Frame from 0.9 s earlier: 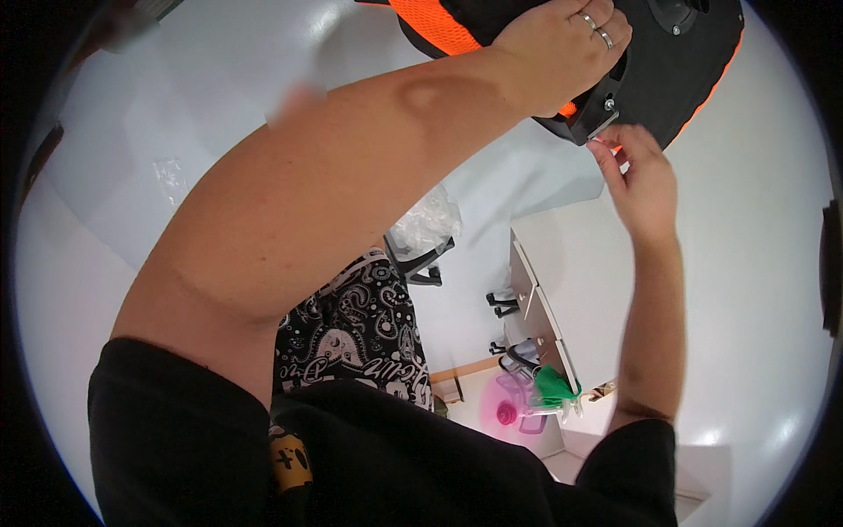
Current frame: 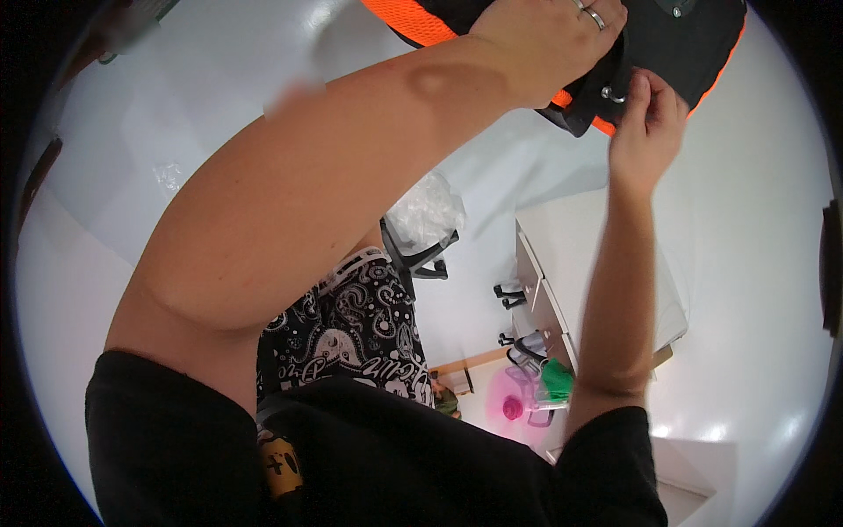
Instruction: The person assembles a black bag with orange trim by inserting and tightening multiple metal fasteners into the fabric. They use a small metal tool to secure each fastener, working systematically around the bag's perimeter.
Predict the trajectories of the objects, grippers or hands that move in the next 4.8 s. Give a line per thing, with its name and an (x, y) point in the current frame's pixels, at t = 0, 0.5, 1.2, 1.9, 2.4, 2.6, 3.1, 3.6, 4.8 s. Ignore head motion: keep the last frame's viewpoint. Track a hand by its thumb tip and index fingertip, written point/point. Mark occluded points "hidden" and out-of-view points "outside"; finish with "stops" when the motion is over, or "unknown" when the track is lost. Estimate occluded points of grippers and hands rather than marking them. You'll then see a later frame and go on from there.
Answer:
small metal hex key: (619, 99) (607, 97) (590, 117) (600, 94) (607, 79) (606, 93) (598, 108) (585, 113) hidden
silver metal bolt: (606, 91) (592, 83) (590, 92) (590, 80) (590, 72) (590, 85) (590, 85) (590, 85) hidden
left hand: (582, 38)/outside (564, 33)/outside (566, 43)/outside (546, 36)/outside (561, 54)/outside (565, 47)/outside (523, 30)/outside (516, 15)/outside (509, 55)/(568, 7)
right hand: (632, 81)/(635, 76) (597, 96)/(616, 100) (580, 134)/(584, 112) (598, 35)/(610, 38) (616, 86)/(613, 81) (599, 107)/(596, 107) (588, 130)/(608, 97) (560, 127)/(602, 62) (628, 89)/(640, 87)

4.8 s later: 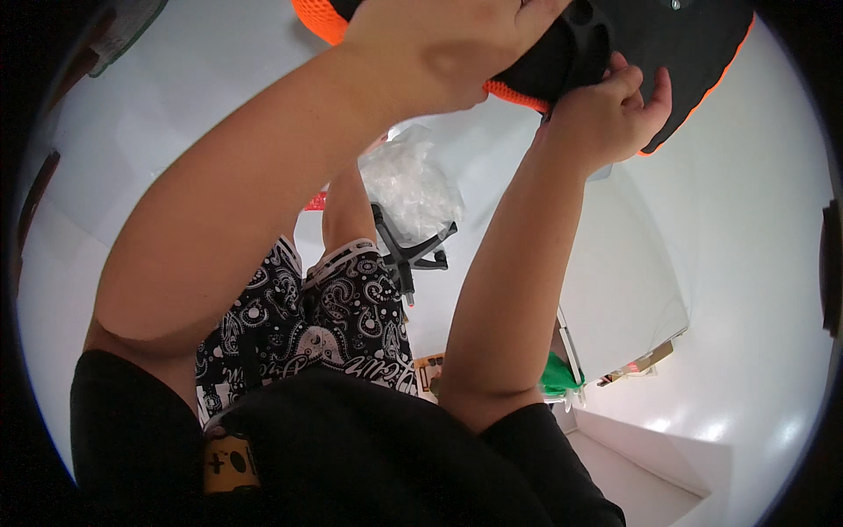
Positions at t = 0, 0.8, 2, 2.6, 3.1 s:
small metal hex key: hidden (607, 99) (596, 122) (689, 85) hidden
silver metal bolt: hidden (578, 89) (566, 111) (536, 152) (536, 152)
left hand: (499, 28)/outside (510, 3)/outside (563, 24)/outside (479, 36)/outside (453, 352)/(482, 312)
right hand: (635, 72)/(648, 72) (591, 104)/(614, 94) (606, 149)/(612, 126) (685, 77)/(649, 69) (439, 232)/(416, 216)

